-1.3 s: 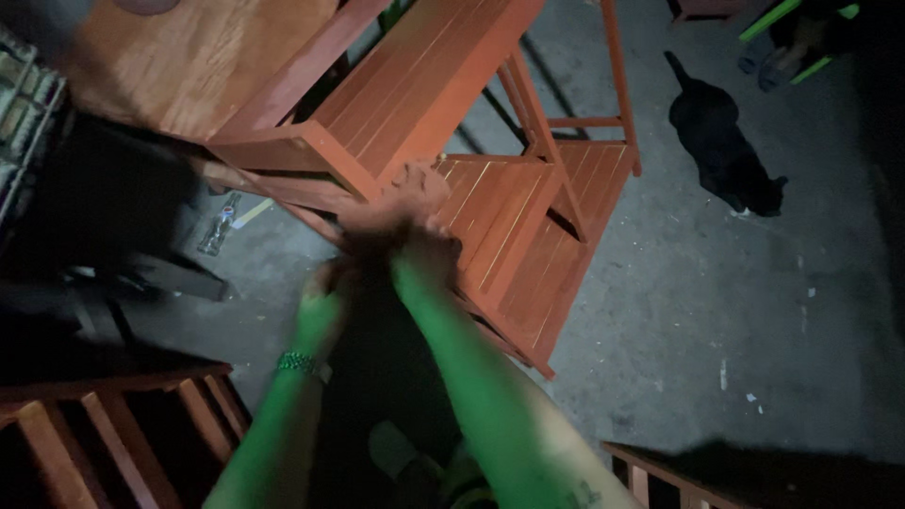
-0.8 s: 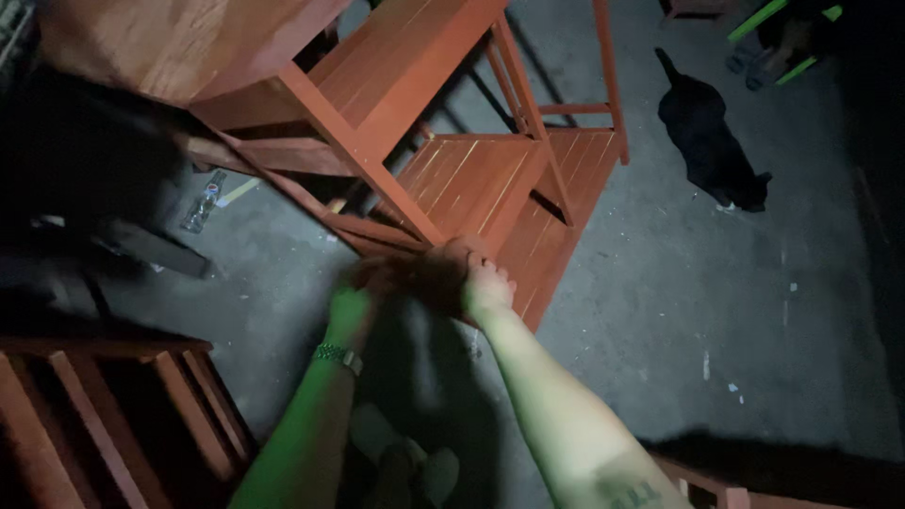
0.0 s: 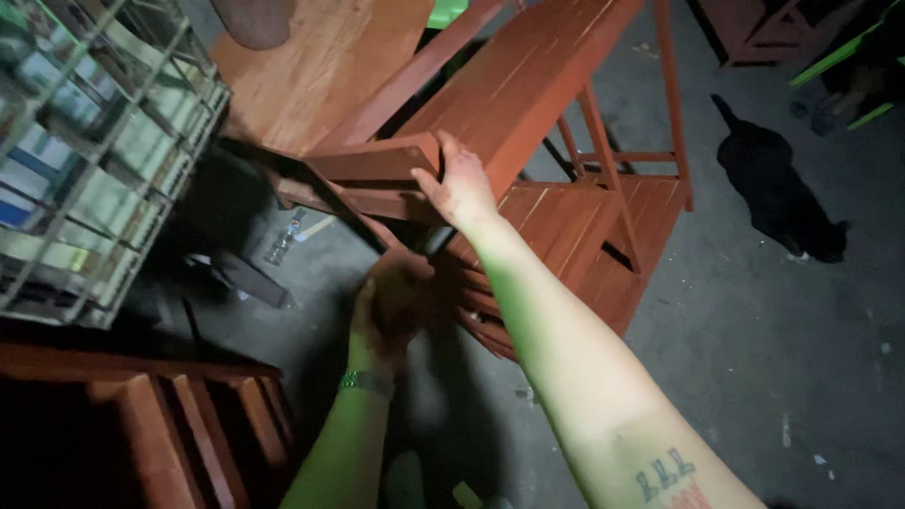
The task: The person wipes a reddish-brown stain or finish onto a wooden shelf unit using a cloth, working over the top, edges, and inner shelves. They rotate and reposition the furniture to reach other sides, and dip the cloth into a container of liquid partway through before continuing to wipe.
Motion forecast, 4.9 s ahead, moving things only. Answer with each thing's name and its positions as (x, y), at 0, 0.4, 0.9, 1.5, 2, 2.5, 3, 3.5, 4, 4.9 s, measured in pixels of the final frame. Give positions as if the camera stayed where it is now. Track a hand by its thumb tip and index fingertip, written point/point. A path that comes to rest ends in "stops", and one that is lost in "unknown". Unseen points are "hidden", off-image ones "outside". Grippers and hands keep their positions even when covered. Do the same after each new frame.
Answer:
reddish-brown wooden shelf unit: (502, 170) (510, 165) (537, 167) (588, 201) (652, 229) (677, 253) (701, 281) (692, 305) stops
brown stained cloth: (400, 287) (420, 291) (442, 294) (554, 349) (620, 383) (633, 411) (680, 437) (695, 480) outside (803, 454)
left hand: (367, 281)/(398, 266) (382, 282)/(397, 268) (413, 281)/(430, 272) (542, 333)/(531, 323) (610, 366)/(595, 347) (623, 392)/(610, 370) (674, 414)/(663, 394) (701, 457)/(705, 446) (571, 359)/(550, 325) (587, 291)/(586, 284)
right hand: (420, 168)/(443, 137) (437, 184)/(454, 162) (534, 233)/(556, 208) (683, 325)/(706, 295) (781, 404)/(813, 384) (810, 427)/(841, 412) (851, 471)/(871, 457) (701, 472)/(720, 443) outside (770, 413)/(852, 462)

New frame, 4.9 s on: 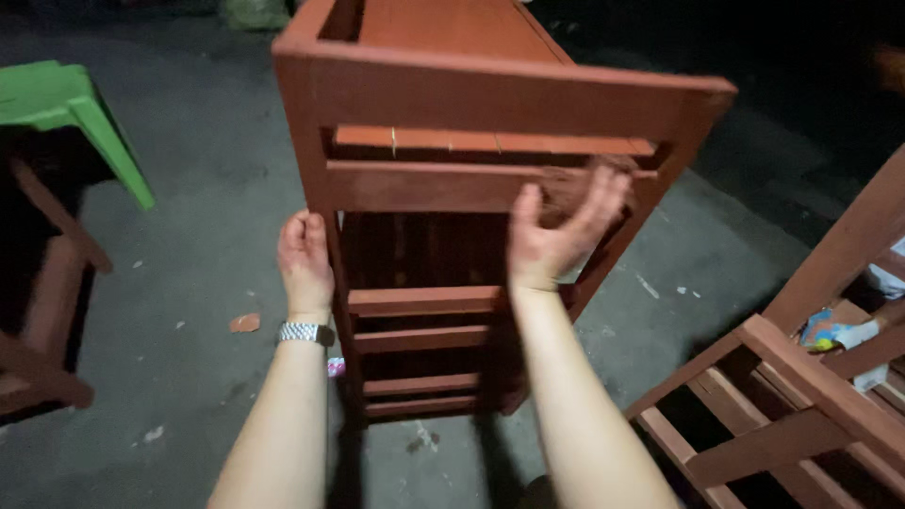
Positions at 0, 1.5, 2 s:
brown stained cloth: (577, 195) (501, 295) (498, 235)
left hand: (316, 217)/(320, 217) (348, 276)/(329, 262) (345, 216)/(333, 207)
right hand: (531, 185)/(604, 164) (484, 317)/(507, 281) (475, 257)/(499, 217)

